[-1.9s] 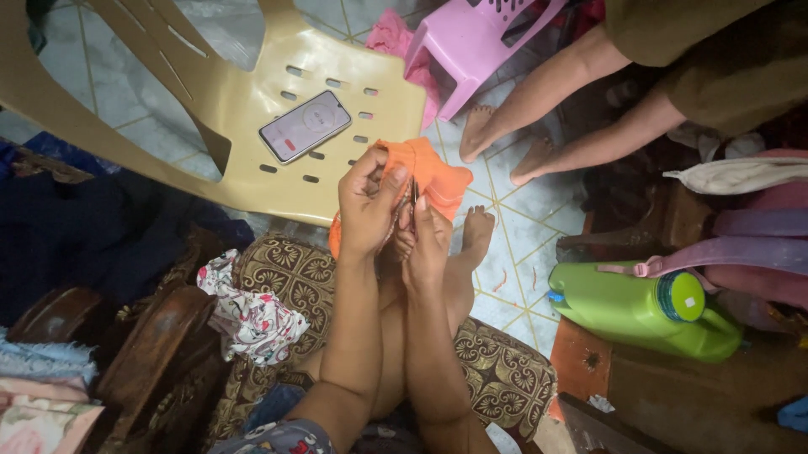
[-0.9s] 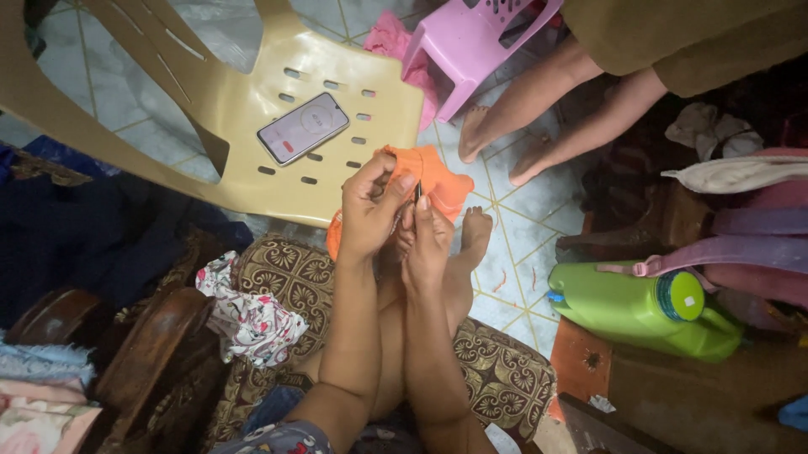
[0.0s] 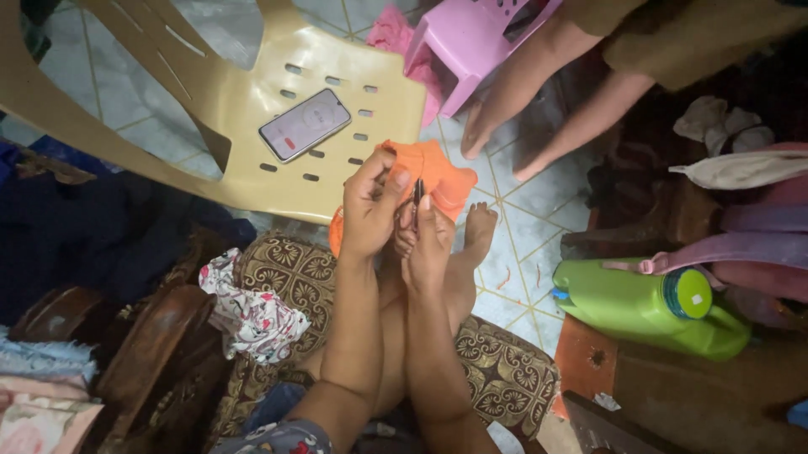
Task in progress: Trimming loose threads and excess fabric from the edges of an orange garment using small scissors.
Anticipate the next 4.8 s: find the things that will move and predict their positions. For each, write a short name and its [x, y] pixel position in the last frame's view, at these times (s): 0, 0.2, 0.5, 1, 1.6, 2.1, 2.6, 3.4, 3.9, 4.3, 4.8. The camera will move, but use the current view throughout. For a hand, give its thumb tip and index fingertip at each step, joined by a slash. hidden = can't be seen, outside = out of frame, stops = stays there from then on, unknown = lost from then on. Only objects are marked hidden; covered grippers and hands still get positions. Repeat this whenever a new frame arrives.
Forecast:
orange garment: [424, 180] [424, 181] [423, 182] [424, 183] [423, 184] [421, 182] [401, 189] [394, 176] [385, 187] [385, 188] [398, 180]
small pink-handled thread scissors: [417, 203] [417, 203] [418, 203] [421, 203] [421, 203] [422, 203] [463, 204] [456, 204] [473, 211] [472, 210] [442, 219]
left hand: [402, 170]/[407, 180] [403, 171]/[407, 181] [406, 173]/[411, 186] [405, 172]/[407, 183] [406, 174]/[406, 189] [406, 176]/[408, 191] [433, 199]/[415, 210] [420, 194]/[422, 178] [465, 228]/[439, 199] [428, 182]/[428, 186] [399, 163]/[395, 164]
right hand: [434, 198]/[404, 225] [434, 197]/[406, 226] [435, 198]/[405, 226] [435, 198]/[406, 227] [436, 198]/[408, 228] [436, 198]/[407, 224] [439, 190]/[442, 200] [439, 193]/[436, 197] [452, 196]/[455, 199] [455, 193]/[453, 198] [392, 215]/[410, 210]

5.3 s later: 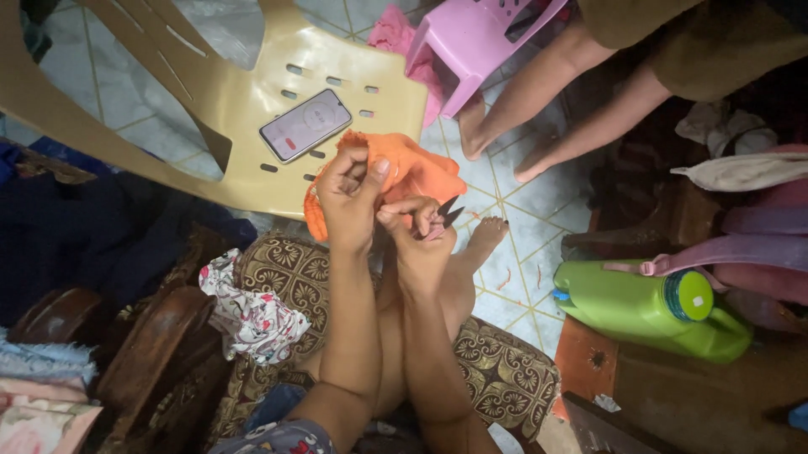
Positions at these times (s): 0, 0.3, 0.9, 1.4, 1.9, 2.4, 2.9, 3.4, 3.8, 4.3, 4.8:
small pink-handled thread scissors: [441, 219] [438, 220] [401, 207] [408, 209] [416, 206] [417, 205] stops
left hand: [388, 160]/[383, 160] [387, 160]/[380, 160] [385, 162]/[382, 159] [388, 162]/[386, 159] [403, 172]/[403, 172] [402, 171]/[406, 171] [401, 172]/[407, 171] [401, 173]/[406, 173] [401, 168]/[405, 169] [400, 171]/[401, 172] [400, 174]/[404, 179]
right hand: [376, 212]/[418, 239] [401, 210]/[423, 236] [423, 195]/[387, 229] [431, 198]/[396, 232] [437, 199]/[408, 231] stops

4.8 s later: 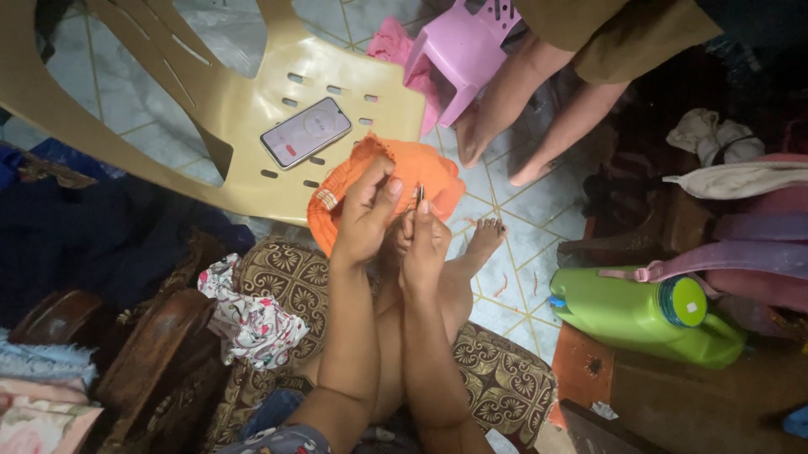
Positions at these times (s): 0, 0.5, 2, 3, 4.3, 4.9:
small pink-handled thread scissors: [418, 207] [453, 218] [412, 212] [413, 213] [459, 216] [451, 216]
left hand: [400, 181]/[404, 185] [427, 213]/[401, 217] [391, 176]/[394, 190] [389, 178]/[395, 194] [389, 183]/[392, 200] [421, 198]/[401, 193]
right hand: [433, 201]/[407, 236] [418, 203]/[428, 204] [426, 205]/[400, 235] [428, 207]/[399, 236] [462, 210]/[445, 206] [423, 203]/[429, 208]

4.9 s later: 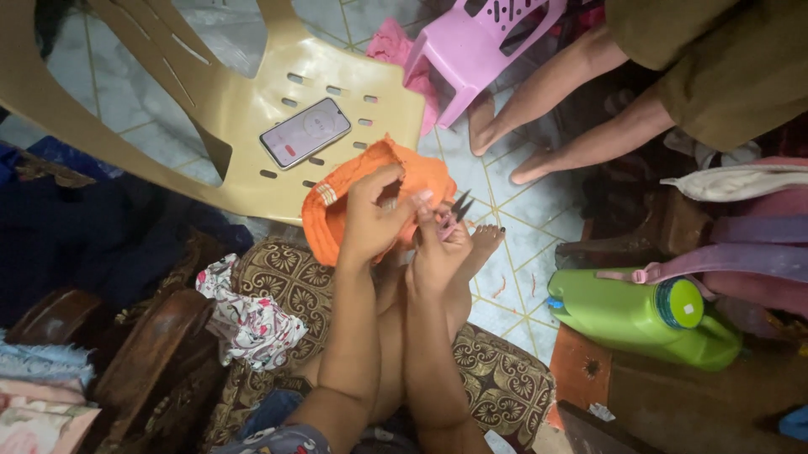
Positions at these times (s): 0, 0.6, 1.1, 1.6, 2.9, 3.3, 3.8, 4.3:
small pink-handled thread scissors: [453, 217] [449, 220] [433, 221] [417, 224] [409, 214] [405, 214] [409, 211] [415, 213]
left hand: [424, 199]/[404, 194] [397, 167]/[383, 176] [383, 167]/[375, 175] [396, 167]/[385, 169] [387, 168]/[384, 169] [381, 168]/[382, 168] [393, 175]/[391, 171] [387, 171]/[392, 173]
right hand: [426, 204]/[432, 209] [405, 214]/[419, 209] [376, 222]/[411, 237] [450, 212]/[407, 237] [429, 203]/[393, 237] [426, 204]/[384, 235] [427, 201]/[393, 235] [432, 203]/[401, 237]

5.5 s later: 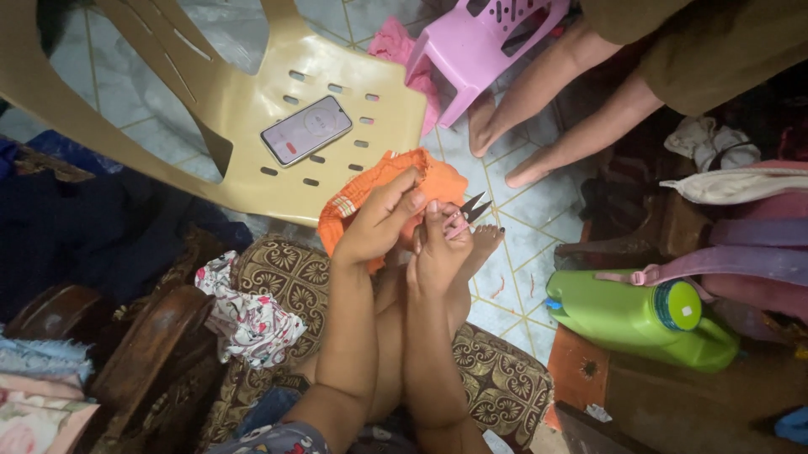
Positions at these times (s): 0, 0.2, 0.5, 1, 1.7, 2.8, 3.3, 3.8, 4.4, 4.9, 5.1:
small pink-handled thread scissors: [465, 218] [464, 219] [456, 217] [467, 223] [448, 224] [412, 213] stops
left hand: [421, 191]/[422, 204] [442, 220]/[419, 204] [426, 191]/[411, 188] [417, 175]/[398, 176] [398, 166]/[383, 167] [396, 176]/[382, 172] [391, 169]/[381, 169] [392, 171]/[385, 171] [397, 173]/[391, 176] stops
right hand: [437, 203]/[441, 209] [445, 201]/[442, 209] [435, 197]/[439, 201] [422, 204]/[443, 200] [385, 219]/[425, 241] [438, 204]/[392, 225] [433, 201]/[388, 225] [435, 203]/[396, 228] stops

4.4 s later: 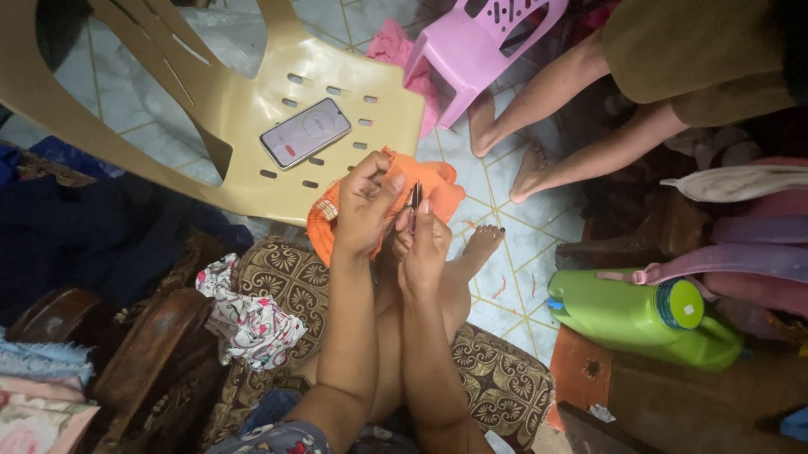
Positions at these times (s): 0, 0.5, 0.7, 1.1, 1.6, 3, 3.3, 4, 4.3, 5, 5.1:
small pink-handled thread scissors: [415, 208] [416, 209] [415, 210] [421, 208] [469, 220] [411, 213] [408, 215] [407, 215] [409, 212] [458, 216] [462, 220]
left hand: [395, 173]/[389, 176] [395, 175]/[391, 178] [394, 176]/[389, 179] [402, 179]/[395, 183] [436, 214]/[414, 212] [381, 166]/[386, 168] [389, 167]/[389, 168] [385, 171]/[389, 168] [392, 177]/[397, 175] [423, 200]/[417, 207] [429, 202]/[421, 210]
right hand: [434, 202]/[399, 226] [433, 202]/[400, 231] [434, 202]/[399, 230] [440, 204]/[406, 228] [445, 207]/[444, 219] [429, 202]/[394, 232] [425, 205]/[393, 238] [425, 206]/[395, 238] [421, 206]/[398, 237] [433, 207]/[438, 216] [435, 207]/[438, 217]

